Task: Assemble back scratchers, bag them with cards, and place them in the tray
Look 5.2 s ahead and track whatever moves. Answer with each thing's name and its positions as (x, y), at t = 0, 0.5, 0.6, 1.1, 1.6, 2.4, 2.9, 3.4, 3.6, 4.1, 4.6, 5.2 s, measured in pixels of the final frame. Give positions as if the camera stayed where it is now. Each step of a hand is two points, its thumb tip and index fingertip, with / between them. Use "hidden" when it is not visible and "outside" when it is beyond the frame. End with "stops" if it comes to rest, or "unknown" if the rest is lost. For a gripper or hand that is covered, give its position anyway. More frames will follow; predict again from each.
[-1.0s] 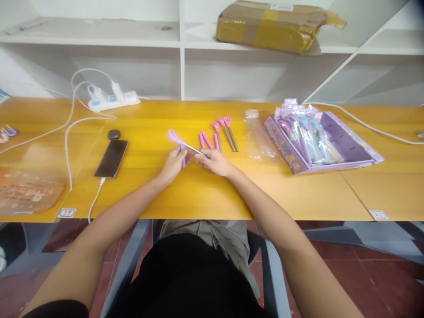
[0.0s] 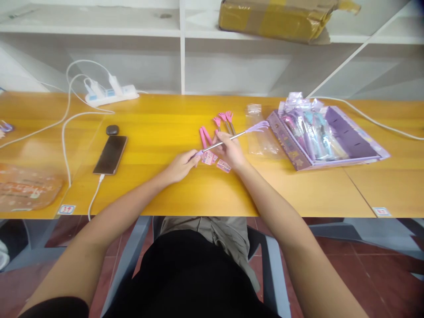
purple back scratcher claw with telescopic metal rod: (237, 135) (238, 134) (237, 135) (237, 136) (237, 137) (235, 143) (235, 145) (232, 146) (232, 147) (228, 145) (226, 148) (224, 150)
left hand: (201, 156)/(199, 163) (202, 158)/(195, 167) (202, 159)/(196, 168) (202, 158)/(196, 168) (202, 159)/(196, 168) (196, 167)/(193, 169) (193, 166)/(194, 169) (193, 166)/(193, 170) stops
right hand: (218, 130)/(215, 144) (217, 133)/(214, 145) (217, 133)/(214, 145) (218, 133)/(214, 145) (216, 135)/(211, 146) (212, 141)/(197, 147) (211, 142)/(194, 149) (208, 143)/(191, 147) (206, 145)/(190, 149) (232, 126)/(206, 131) (229, 131)/(202, 134) (222, 137)/(196, 139)

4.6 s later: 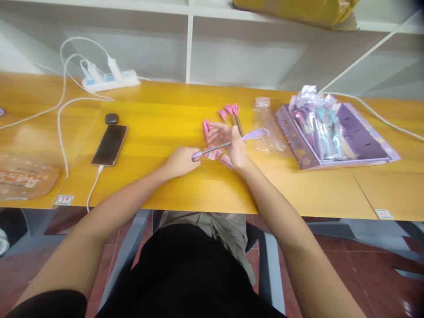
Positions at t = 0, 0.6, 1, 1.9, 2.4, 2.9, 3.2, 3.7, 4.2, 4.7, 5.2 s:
purple back scratcher claw with telescopic metal rod: (232, 142) (230, 144) (228, 146) (223, 149) (220, 150) (221, 150) (219, 149) (218, 159) (222, 162) (225, 167) (225, 165)
purple back scratcher handle: (196, 155) (196, 156) (196, 156) (196, 157) (196, 157) (198, 158) (195, 154) (200, 158) (183, 156) (132, 156) (127, 156)
left hand: (196, 161)/(193, 163) (196, 161)/(192, 162) (196, 162)/(193, 163) (198, 162)/(196, 165) (200, 162)/(195, 166) (201, 162)/(198, 166) (198, 156)/(195, 157) (197, 160)/(194, 158) (177, 155)/(172, 159) (131, 156)/(123, 161) (126, 157)/(122, 162)
right hand: (238, 124)/(207, 126) (229, 130)/(201, 132) (223, 132)/(196, 135) (212, 140)/(187, 139) (206, 140)/(184, 141) (209, 141)/(189, 138) (204, 160)/(201, 138) (227, 159)/(222, 152) (256, 164)/(246, 162) (319, 175)/(307, 164) (330, 178)/(326, 167)

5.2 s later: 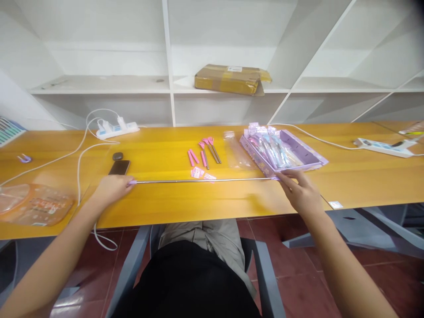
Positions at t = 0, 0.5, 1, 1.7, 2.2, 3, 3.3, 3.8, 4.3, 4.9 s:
purple back scratcher claw with telescopic metal rod: (207, 180) (205, 180) (202, 186) (206, 185) (208, 186) (209, 186) (192, 196) (190, 201) (194, 199) (215, 199)
purple back scratcher handle: (132, 182) (190, 182) (188, 186) (178, 185) (134, 186) (138, 192) (178, 200) (176, 202) (179, 202) (141, 200)
left hand: (132, 183)/(128, 188) (174, 181)/(171, 185) (182, 186)/(181, 189) (170, 184)/(167, 188) (134, 185)/(130, 190) (139, 191)/(136, 196) (174, 199)/(170, 203) (176, 202)/(171, 205) (178, 203)/(173, 207) (139, 199)/(136, 204)
right hand: (280, 181)/(274, 173) (231, 175)/(225, 176) (211, 185)/(208, 182) (233, 186)/(229, 185) (280, 187)/(274, 185) (284, 188)/(275, 182) (214, 194)/(209, 195) (201, 202)/(197, 199) (207, 198)/(202, 196) (293, 201)/(285, 198)

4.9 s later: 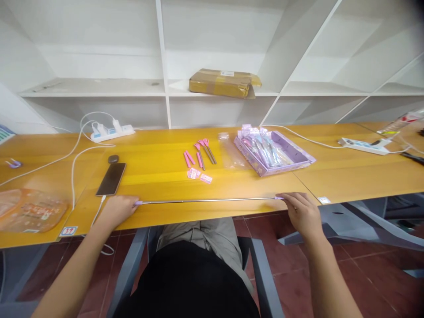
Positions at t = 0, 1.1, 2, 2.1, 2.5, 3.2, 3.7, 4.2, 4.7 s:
purple back scratcher claw with telescopic metal rod: (212, 200) (210, 189) (187, 165) (187, 161) (189, 159) (182, 151) (189, 154) (202, 156) (189, 166)
purple back scratcher handle: (138, 203) (156, 197) (173, 172) (173, 170) (176, 168) (176, 170) (181, 171) (188, 169) (206, 180)
clear plastic bag: (231, 152) (231, 152) (231, 152) (231, 152) (229, 152) (228, 126) (170, 184) (168, 179) (167, 176)
left hand: (136, 202)/(133, 207) (155, 196)/(153, 201) (175, 173)/(173, 177) (176, 172)/(173, 177) (178, 168)/(176, 174) (182, 172)/(185, 169) (191, 175)/(190, 175) unknown
right hand: (285, 199)/(278, 196) (257, 187)/(251, 182) unknown

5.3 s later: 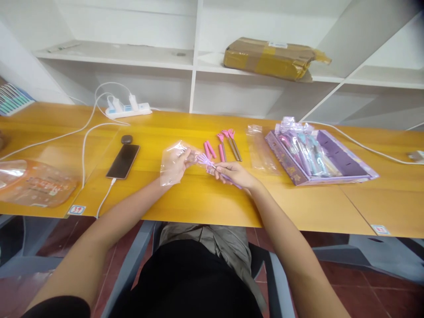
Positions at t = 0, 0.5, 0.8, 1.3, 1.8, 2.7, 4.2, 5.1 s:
purple back scratcher claw with telescopic metal rod: (204, 162) (199, 161) (190, 150) (187, 149) (183, 143) (184, 144) (189, 143) (197, 141)
purple back scratcher handle: (229, 179) (223, 177) (213, 160) (210, 165) (202, 165) (200, 165) (205, 167) (207, 168)
clear plastic bag: (178, 162) (183, 163) (164, 149) (177, 142) (186, 145) (186, 146) (193, 148) (200, 148)
left hand: (192, 148)/(190, 151) (201, 157)/(197, 156) (183, 141)/(180, 144) (197, 152)/(195, 153) (211, 169)/(210, 171) (209, 166)/(204, 169) (214, 180)/(211, 174) (210, 170)/(208, 164)
right hand: (214, 168)/(214, 176) (212, 169)/(208, 160) (224, 165)/(216, 160) (217, 179)/(213, 164) (203, 179)/(204, 169) (211, 175)/(211, 174) (211, 175)/(218, 177) (212, 175)/(216, 176)

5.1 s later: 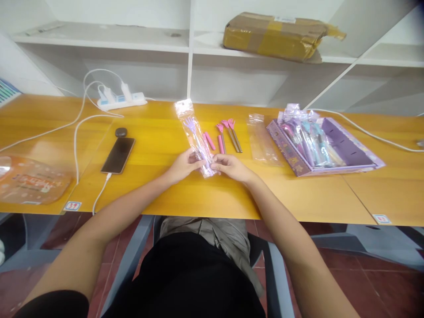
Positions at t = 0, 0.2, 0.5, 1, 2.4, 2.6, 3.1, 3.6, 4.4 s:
purple back scratcher claw with telescopic metal rod: (193, 133) (192, 132) (196, 130) (209, 150) (195, 188) (194, 189) (199, 185) stops
purple back scratcher handle: (205, 161) (205, 160) (206, 162) (209, 181) (195, 224) stops
clear plastic bag: (195, 139) (194, 139) (198, 138) (209, 160) (194, 205) stops
small pink card: hidden hidden hidden hidden (214, 159) (203, 166) (209, 159) (213, 151) (212, 154)
left hand: (208, 163)/(206, 156) (209, 165)/(205, 154) (210, 167)/(206, 153) (211, 170)/(211, 165) (200, 152)/(194, 160) (201, 150)/(196, 162) (207, 159)/(205, 159) (208, 165)/(210, 161) (206, 163)/(211, 161)
right hand: (210, 167)/(215, 169) (210, 165)/(215, 168) (210, 163)/(215, 169) (210, 164)/(213, 167) (215, 158)/(219, 158) (204, 171)/(205, 172) (211, 158)/(213, 158) (212, 153)/(215, 152) (213, 157)/(212, 150)

